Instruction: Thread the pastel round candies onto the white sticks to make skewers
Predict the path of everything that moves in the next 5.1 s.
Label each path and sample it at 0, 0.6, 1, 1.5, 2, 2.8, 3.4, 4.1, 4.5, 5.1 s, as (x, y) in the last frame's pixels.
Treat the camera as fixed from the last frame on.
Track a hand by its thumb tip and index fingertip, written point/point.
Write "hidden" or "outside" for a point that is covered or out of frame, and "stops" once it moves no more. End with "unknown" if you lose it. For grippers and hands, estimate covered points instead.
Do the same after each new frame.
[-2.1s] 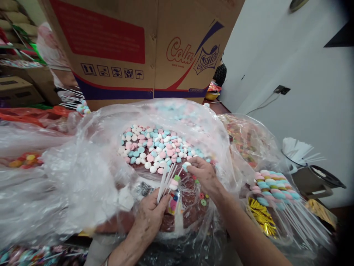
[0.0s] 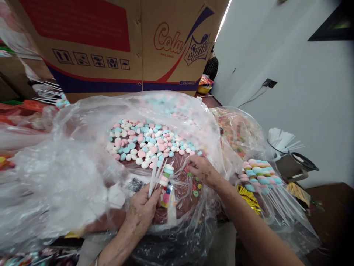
bunch of white sticks: (155, 177) (157, 178) (163, 180) (163, 181) (163, 180) (164, 181) (164, 181) (147, 179) (148, 179) (156, 177)
candy skewer: (165, 178) (167, 179) (172, 181) (172, 183) (172, 182) (174, 183) (171, 187) (160, 177) (161, 177) (165, 179)
blue and white round candy: (169, 169) (171, 170) (176, 174) (177, 174) (176, 174) (178, 176) (174, 183) (163, 170) (163, 170) (168, 173)
red ring candy: hidden (185, 167) (181, 169) (182, 170) (181, 169) (182, 171) (174, 168) (165, 165) (165, 165) (171, 167)
left hand: (161, 189)/(159, 202) (162, 190)/(162, 198) (164, 192)/(162, 205) (165, 193)/(162, 206) (164, 192)/(162, 205) (166, 192)/(163, 206) (167, 192)/(164, 207) (160, 186)/(155, 199) (160, 185)/(156, 198) (160, 189)/(163, 194)
right hand: (190, 165)/(187, 167) (189, 170)/(185, 172) (182, 168)/(182, 165) (181, 170)/(180, 167) (182, 171)/(180, 169) (184, 172)/(181, 169) (177, 179)/(173, 179) (177, 154)/(170, 150) (172, 154)/(168, 153) (178, 160)/(177, 155)

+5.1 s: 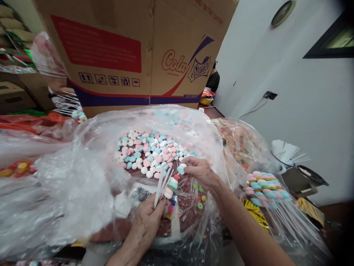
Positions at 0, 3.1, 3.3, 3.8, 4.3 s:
bunch of white sticks: (161, 186) (150, 184) (147, 185) stops
left hand: (165, 199)/(168, 205) (165, 194)/(162, 194) (160, 193)/(160, 199) stops
right hand: (183, 170)/(182, 165) (258, 165)/(253, 162) (206, 167)/(199, 167) (173, 177)/(169, 176) (165, 177)/(160, 175)

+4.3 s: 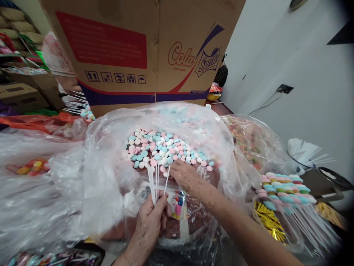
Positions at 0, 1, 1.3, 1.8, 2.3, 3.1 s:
bunch of white sticks: (154, 185) (159, 185) (159, 185) (168, 188) (170, 188) (167, 187)
candy skewer: (166, 182) (171, 185) (171, 185) (179, 185) (180, 189) (177, 185)
blue and white round candy: hidden (192, 166) (189, 166) (190, 166) (189, 170) (181, 173)
left hand: (167, 194)/(167, 201) (171, 195)/(170, 203) (171, 195)/(170, 205) (174, 199)/(175, 208) (174, 201)/(175, 213) (172, 199)/(173, 208)
right hand: (173, 176)/(168, 174) (194, 171)/(191, 167) (188, 171)/(187, 171) (190, 167)/(191, 164) (189, 170)/(190, 166) (185, 177)/(177, 170)

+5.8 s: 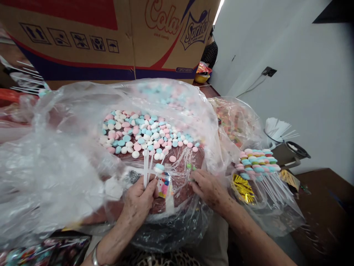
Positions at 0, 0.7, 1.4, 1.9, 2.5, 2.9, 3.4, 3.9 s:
bunch of white sticks: (147, 169) (164, 174) (161, 174) (161, 174) (145, 169) (140, 169) (141, 169) hidden
candy skewer: (159, 170) (170, 175) (170, 175) (169, 175) (158, 170) (154, 167) (155, 167) hidden
blue and white round candy: (159, 168) (170, 175) (170, 175) (169, 175) (158, 169) (154, 167) (155, 167) hidden
orange ring candy: hidden (181, 159) (180, 161) (176, 167) (161, 164) (156, 161) (156, 162) hidden
left hand: (157, 181)/(157, 189) (164, 184)/(165, 195) (164, 185)/(162, 199) (163, 184)/(163, 196) (157, 179)/(157, 188) (154, 177)/(154, 184) (154, 177)/(153, 184) unknown
right hand: (193, 180)/(191, 184) (182, 161)/(183, 159) (181, 163)/(182, 160) (177, 169)/(178, 164) (179, 156)/(174, 152) (170, 154)/(167, 155) (165, 152)/(162, 153) (164, 155)/(160, 156)

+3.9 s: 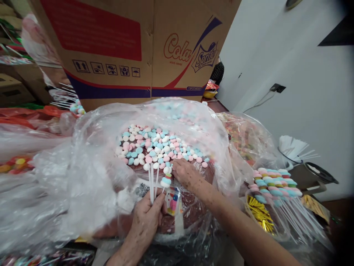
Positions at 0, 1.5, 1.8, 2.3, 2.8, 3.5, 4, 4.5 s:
bunch of white sticks: hidden hidden (153, 183) (166, 183) (167, 183) (166, 183) (163, 182) hidden
candy skewer: hidden hidden (166, 182) (174, 185) (174, 186) (172, 188) (171, 187) hidden
blue and white round candy: hidden hidden (166, 182) (174, 185) (174, 186) (171, 188) (170, 189) hidden
orange ring candy: hidden hidden (169, 176) (177, 180) (176, 180) hidden hidden hidden
pink round candy: hidden (186, 166) (187, 165) (188, 164) (184, 168) (176, 178) (175, 180) hidden
right hand: (173, 169)/(170, 169) (193, 163)/(189, 162) (189, 165)/(187, 165) (186, 164)/(186, 163) (184, 168)/(182, 163) (179, 183)/(169, 173) (206, 179)/(203, 183) (207, 193)/(206, 197)

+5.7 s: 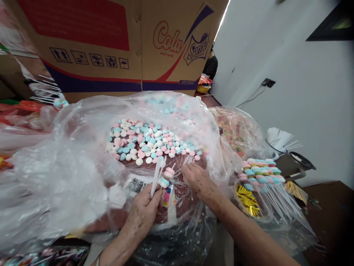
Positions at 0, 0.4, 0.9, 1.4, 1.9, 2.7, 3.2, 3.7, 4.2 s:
bunch of white sticks: (157, 176) (164, 178) (162, 179) (137, 177) (141, 177) (142, 177) (141, 177) (144, 177) (156, 176)
candy skewer: (165, 181) (169, 184) (167, 185) (153, 176) (155, 176) (156, 176) (155, 177) (157, 176) (164, 179)
blue and white round candy: (164, 183) (168, 185) (167, 187) (152, 178) (154, 179) (155, 179) (154, 179) (156, 179) (163, 181)
pink round candy: (169, 173) (173, 176) (172, 180) (154, 168) (157, 168) (158, 168) (157, 168) (159, 168) (167, 171)
yellow ring candy: hidden (182, 164) (168, 162) (156, 160) (159, 161) (160, 160) (161, 161) (161, 161) (171, 164)
left hand: (163, 190)/(163, 197) (165, 191)/(164, 203) (164, 191)/(162, 206) (153, 184)/(151, 197) (155, 185)/(154, 196) (156, 185)/(154, 196) (156, 184)/(154, 197) (157, 185)/(155, 195) (159, 188)/(163, 194)
right hand: (187, 173)/(183, 175) (182, 164)/(182, 161) (176, 178)/(170, 177) (164, 166)/(159, 166) (179, 164)/(176, 160) (181, 154)/(175, 154) (176, 152)/(171, 151) (175, 154)/(171, 154) (176, 158)/(174, 154)

